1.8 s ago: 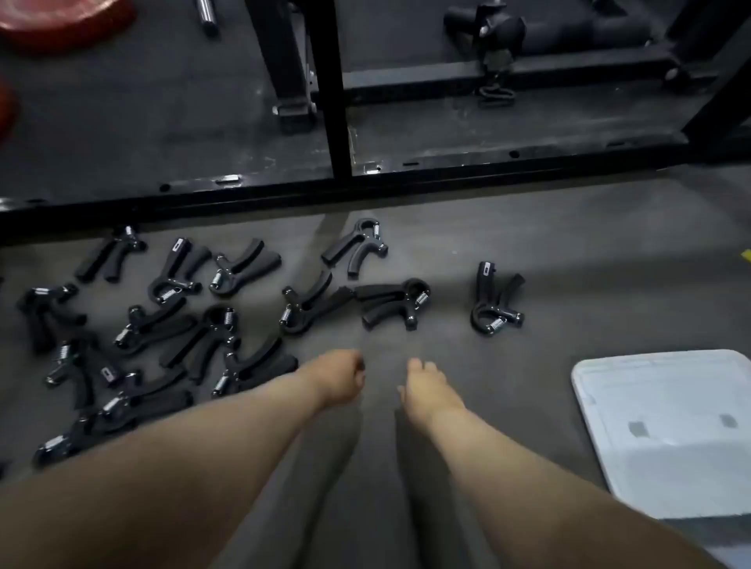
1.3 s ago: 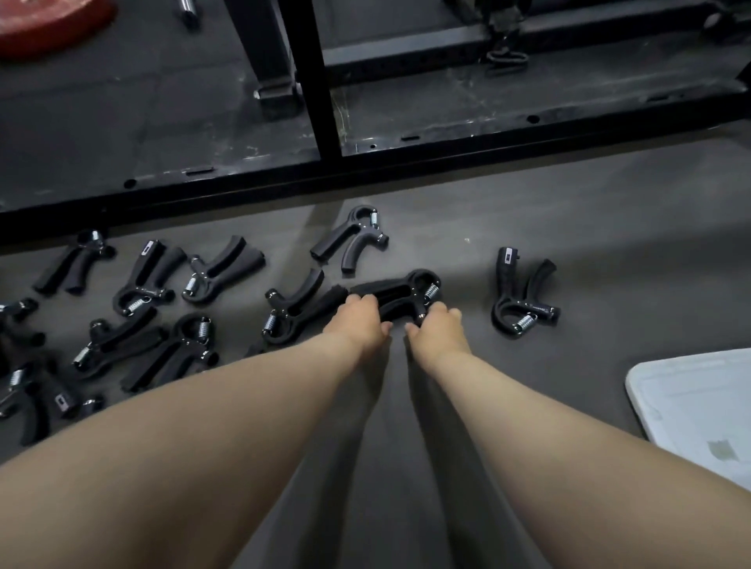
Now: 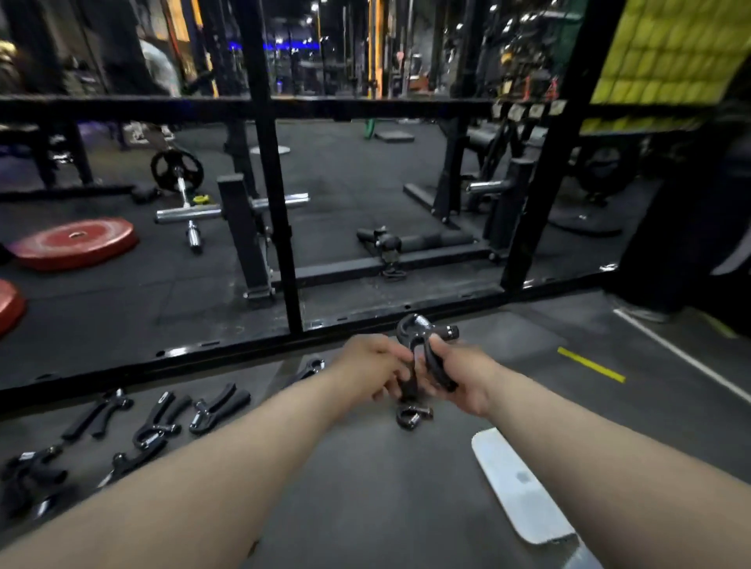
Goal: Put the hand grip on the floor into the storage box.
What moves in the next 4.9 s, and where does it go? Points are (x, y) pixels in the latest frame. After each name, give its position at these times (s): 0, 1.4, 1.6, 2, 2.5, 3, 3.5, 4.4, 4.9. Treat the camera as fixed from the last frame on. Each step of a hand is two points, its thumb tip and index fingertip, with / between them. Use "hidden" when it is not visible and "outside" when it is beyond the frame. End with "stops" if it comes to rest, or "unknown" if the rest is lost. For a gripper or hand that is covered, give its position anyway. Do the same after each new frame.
black hand grip: (422, 350) (608, 509) (673, 525) (716, 554) outside outside outside outside outside
left hand: (391, 368)/(410, 360) (574, 485)/(565, 491) (612, 477)/(608, 480) (667, 503)/(666, 514) (659, 565)/(673, 568) outside outside (437, 463)/(423, 467) (414, 422)/(408, 425)
right hand: (430, 335)/(420, 344) outside/(638, 518) outside/(690, 529) outside outside outside outside (512, 509)/(512, 508) (435, 457)/(438, 452)

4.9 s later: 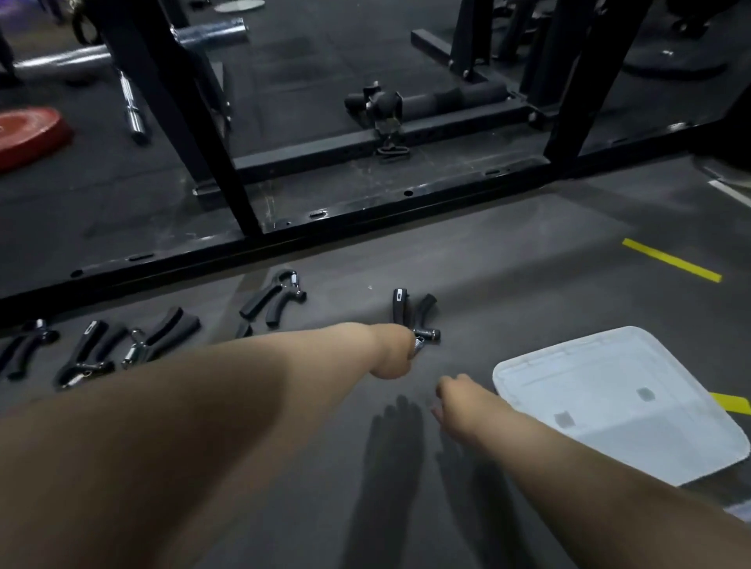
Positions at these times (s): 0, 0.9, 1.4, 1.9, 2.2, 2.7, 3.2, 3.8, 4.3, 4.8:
black hand grip: (414, 319) (416, 355) (462, 404) outside outside outside outside outside outside outside
left hand: (406, 358)/(399, 359) (392, 369)/(387, 351) (430, 380)/(447, 375) (736, 463)/outside outside outside outside outside outside/(742, 566) outside
right hand: (437, 404)/(443, 394) (416, 377)/(424, 362) (473, 392)/(479, 381) outside outside outside outside outside outside outside

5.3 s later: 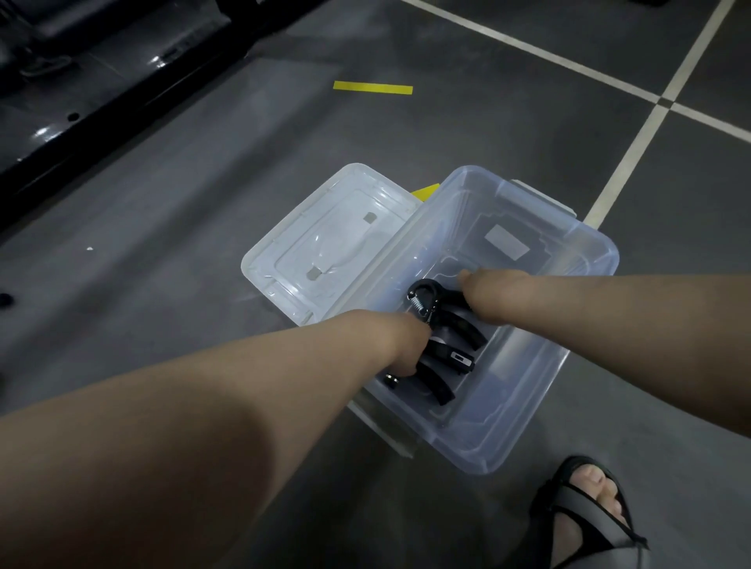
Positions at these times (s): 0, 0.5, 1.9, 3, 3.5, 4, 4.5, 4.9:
left hand: (410, 364)/(412, 356) (355, 296)/(379, 274) outside outside unknown
right hand: (488, 309)/(473, 280) (440, 246)/(438, 234) outside outside outside outside outside outside

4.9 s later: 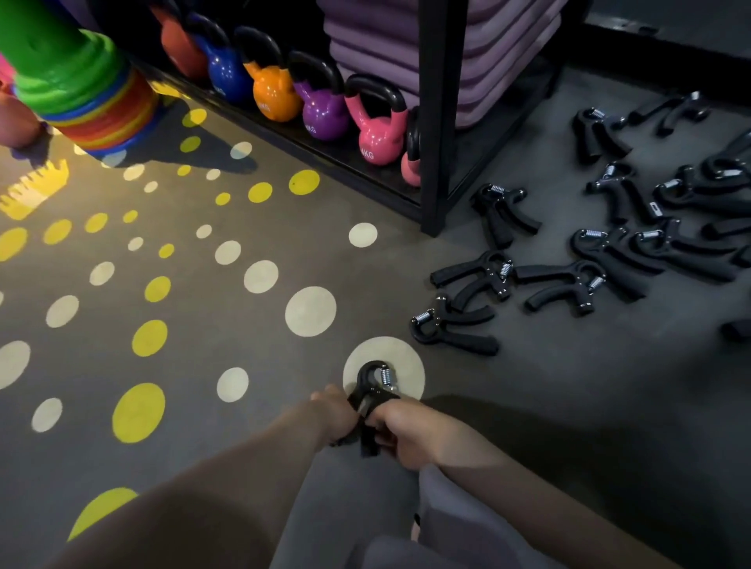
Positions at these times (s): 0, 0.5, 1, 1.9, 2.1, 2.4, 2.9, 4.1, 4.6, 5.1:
black hand grip: (372, 401) (568, 333) outside hidden hidden hidden hidden outside outside outside
left hand: (364, 418)/(341, 414) (564, 350)/(555, 354) outside unknown
right hand: (373, 434)/(369, 425) (559, 320)/(569, 348) outside unknown

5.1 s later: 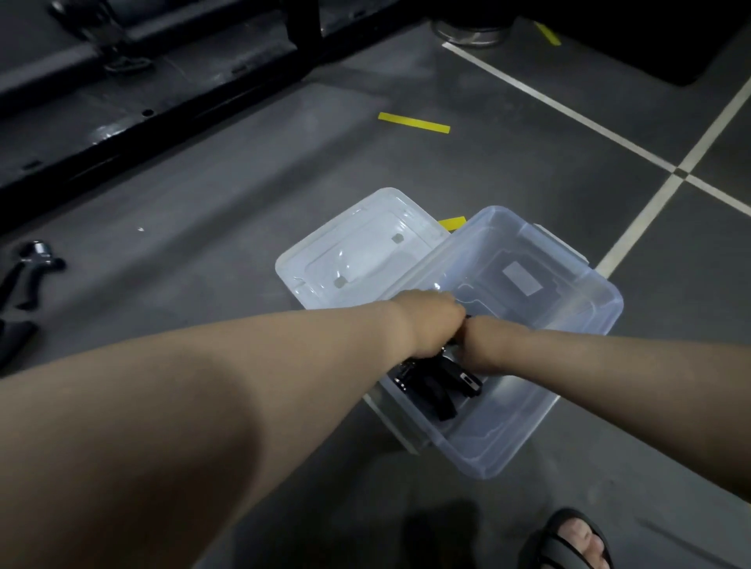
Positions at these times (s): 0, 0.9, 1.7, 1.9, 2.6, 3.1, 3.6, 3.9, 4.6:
black hand grip: outside outside outside outside outside outside outside outside (250, 341)
left hand: (442, 330)/(452, 320) (40, 410)/(71, 392) outside outside outside outside outside outside (156, 305)/(183, 314)
right hand: (452, 351)/(454, 345) (244, 421)/(276, 409) (12, 562)/(42, 519) outside outside outside outside outside (257, 363)/(284, 343)

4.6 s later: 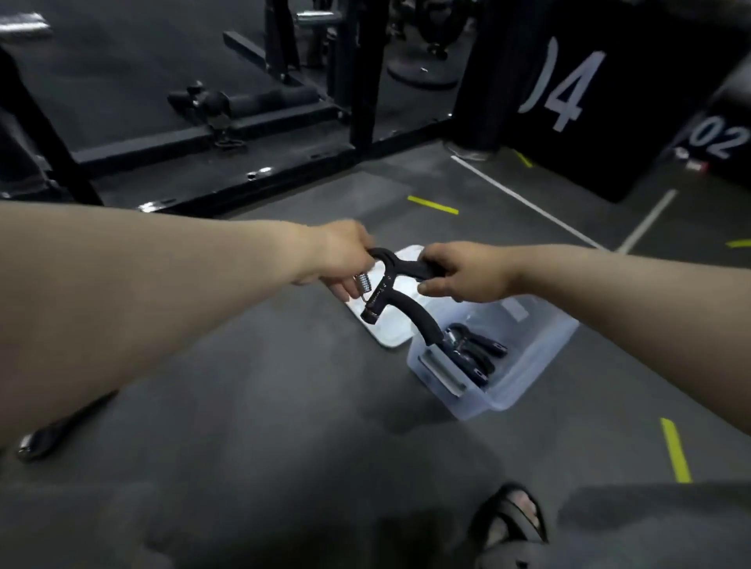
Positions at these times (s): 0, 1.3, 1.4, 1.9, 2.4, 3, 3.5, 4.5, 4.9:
black hand grip: (397, 291) (492, 320) (489, 327) (479, 344) (478, 345) (477, 342) (477, 342) hidden hidden
left hand: (368, 263)/(377, 269) (473, 313)/(478, 312) (471, 321)/(474, 322) (455, 341)/(458, 340) (459, 346)/(457, 341) (454, 346)/(452, 349) (373, 288)/(373, 296) outside outside
right hand: (419, 289)/(431, 281) (502, 329)/(507, 327) (498, 333)/(502, 329) (497, 349)/(490, 339) (492, 348)/(486, 342) (481, 306)/(474, 307) (437, 290)/(428, 285) (173, 331)/(184, 319) (192, 311)/(205, 305)

